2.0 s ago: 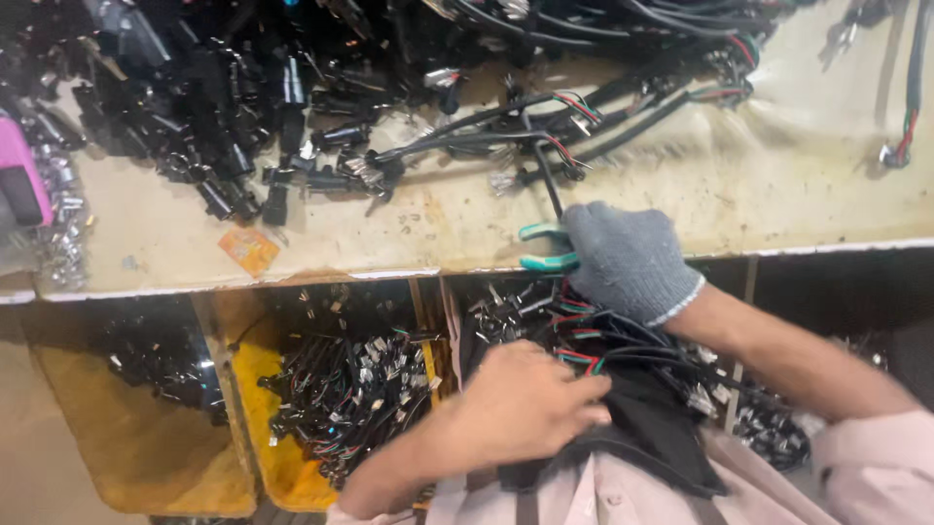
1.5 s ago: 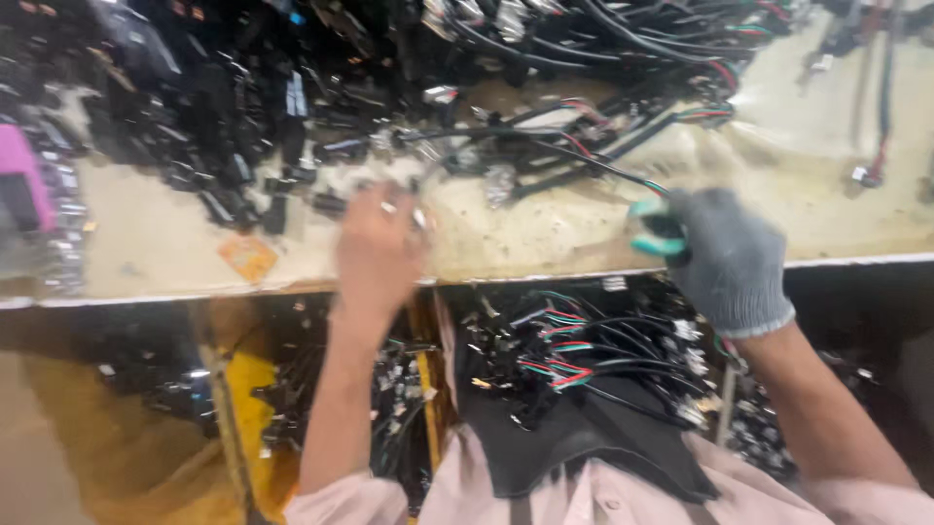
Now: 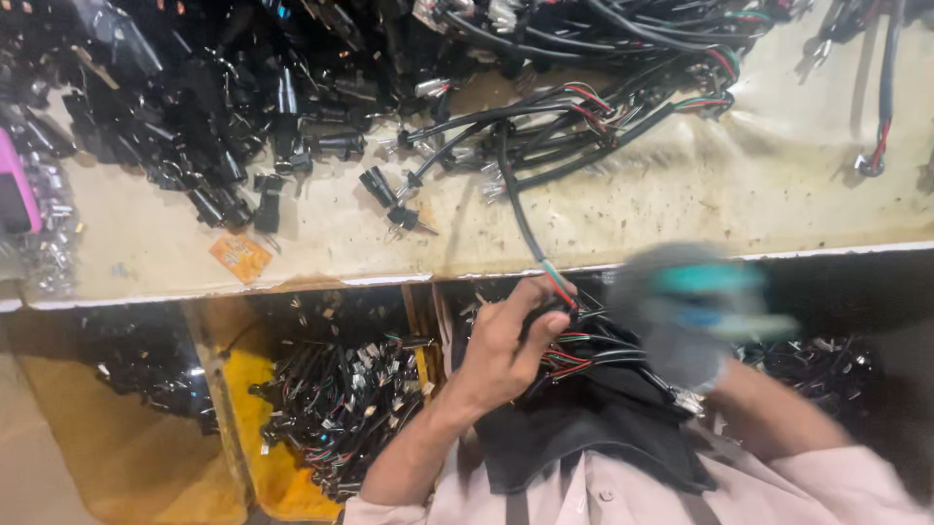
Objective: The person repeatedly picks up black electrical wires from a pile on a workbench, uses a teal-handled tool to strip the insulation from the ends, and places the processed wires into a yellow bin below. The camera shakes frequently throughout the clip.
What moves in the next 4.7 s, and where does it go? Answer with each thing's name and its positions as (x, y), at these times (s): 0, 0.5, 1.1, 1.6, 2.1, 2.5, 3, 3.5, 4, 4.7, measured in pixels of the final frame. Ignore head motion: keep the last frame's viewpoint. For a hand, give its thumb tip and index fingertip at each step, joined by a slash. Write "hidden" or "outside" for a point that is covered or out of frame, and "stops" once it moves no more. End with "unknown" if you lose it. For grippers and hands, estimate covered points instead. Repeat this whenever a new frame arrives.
teal-handled pliers: (703, 299) (833, 328) (628, 181) (613, 212) (690, 301) (778, 277) (788, 312) (590, 157) (664, 195) (782, 301)
black cable with colored leads: (518, 211) (515, 231) hidden hidden hidden hidden hidden hidden hidden hidden
black cable with colored leads: hidden hidden hidden (511, 179) (493, 227) (460, 243) (474, 264) hidden hidden hidden
black cable with colored leads: hidden hidden hidden hidden hidden hidden hidden (504, 166) (555, 184) (522, 250)
black key switch barrel: (546, 314) (555, 334) (523, 354) hidden hidden hidden hidden hidden hidden hidden
black key switch barrel: (381, 188) (381, 188) (381, 188) (420, 171) (522, 302) (531, 309) (547, 334) hidden hidden hidden
black key switch barrel: hidden hidden hidden hidden hidden hidden hidden hidden (465, 259) (571, 316)
left hand: (560, 314)/(562, 288) (564, 337)/(565, 305) (526, 338)/(512, 285) (425, 201)/(406, 165) (544, 311)/(550, 278) (555, 316)/(551, 285) (563, 335)/(562, 296) (468, 249)/(465, 208) (474, 247)/(463, 202) (596, 325)/(591, 290)
right hand: (612, 317)/(614, 297) (644, 330)/(653, 324) (616, 173)/(620, 150) (604, 228)/(611, 197) (598, 311)/(604, 309) (572, 307)/(578, 284) (640, 320)/(653, 317) (602, 159)/(602, 127) (633, 218)/(632, 173) (670, 295)/(688, 293)

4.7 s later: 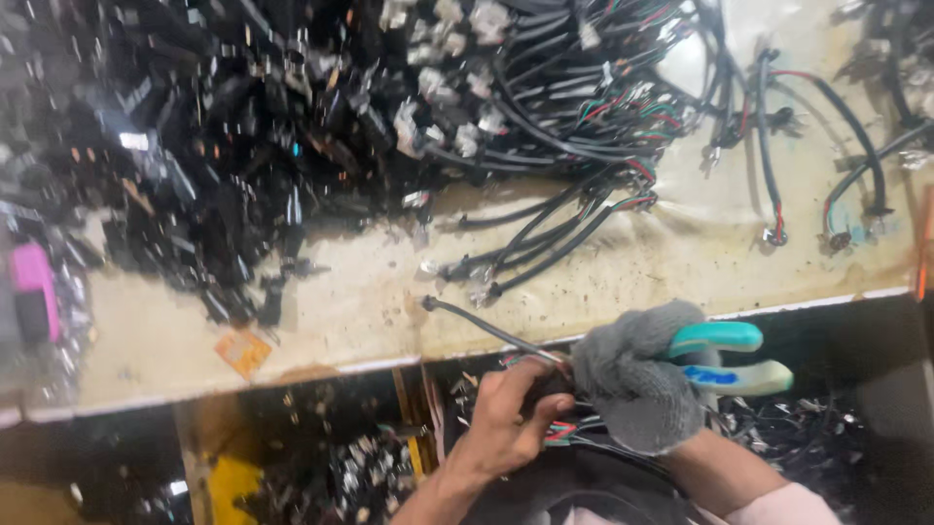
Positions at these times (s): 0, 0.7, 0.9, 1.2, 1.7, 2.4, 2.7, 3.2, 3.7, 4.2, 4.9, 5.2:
teal-handled pliers: (712, 359) (705, 279) (721, 231) (524, 174) (482, 275) (589, 271) (600, 278) (599, 278) (650, 331) (594, 440) (698, 332) (650, 250)
black cable with colored leads: (496, 331) (512, 297) (549, 314) (595, 389) hidden hidden hidden hidden hidden hidden hidden hidden
black cable with colored leads: hidden hidden hidden hidden hidden (497, 225) (517, 224) (516, 226) (538, 248) (485, 296) (489, 309) hidden
bunch of black cables: hidden (572, 137) (572, 137) (550, 116) (537, 218) (529, 231) stops
black key switch barrel: (546, 389) (550, 383) (586, 377) (516, 390) hidden hidden hidden hidden hidden hidden hidden hidden
black key switch barrel: hidden hidden hidden hidden hidden (319, 320) (323, 336) (564, 510) (511, 372) (515, 372) (533, 403) (500, 421)
left hand: (570, 396)/(561, 363) (576, 385)/(568, 346) (576, 397)/(576, 329) (519, 420)/(523, 360) (308, 282)/(262, 255) (332, 338)/(298, 335) (342, 330)/(309, 320) (550, 519)/(560, 474) (532, 410)/(539, 366) (525, 379)/(529, 354) (560, 416)/(554, 371) (475, 412)/(469, 363)
right hand: (622, 361)/(639, 358) (651, 309)/(658, 311) (641, 241)/(648, 232) (535, 166)/(541, 147) (509, 268)/(501, 251) (581, 279)/(591, 252) (589, 285)/(599, 257) (593, 279)/(602, 261) (598, 345)/(603, 350) (566, 422)/(552, 394) (632, 360)/(637, 359) (659, 255)/(636, 230)

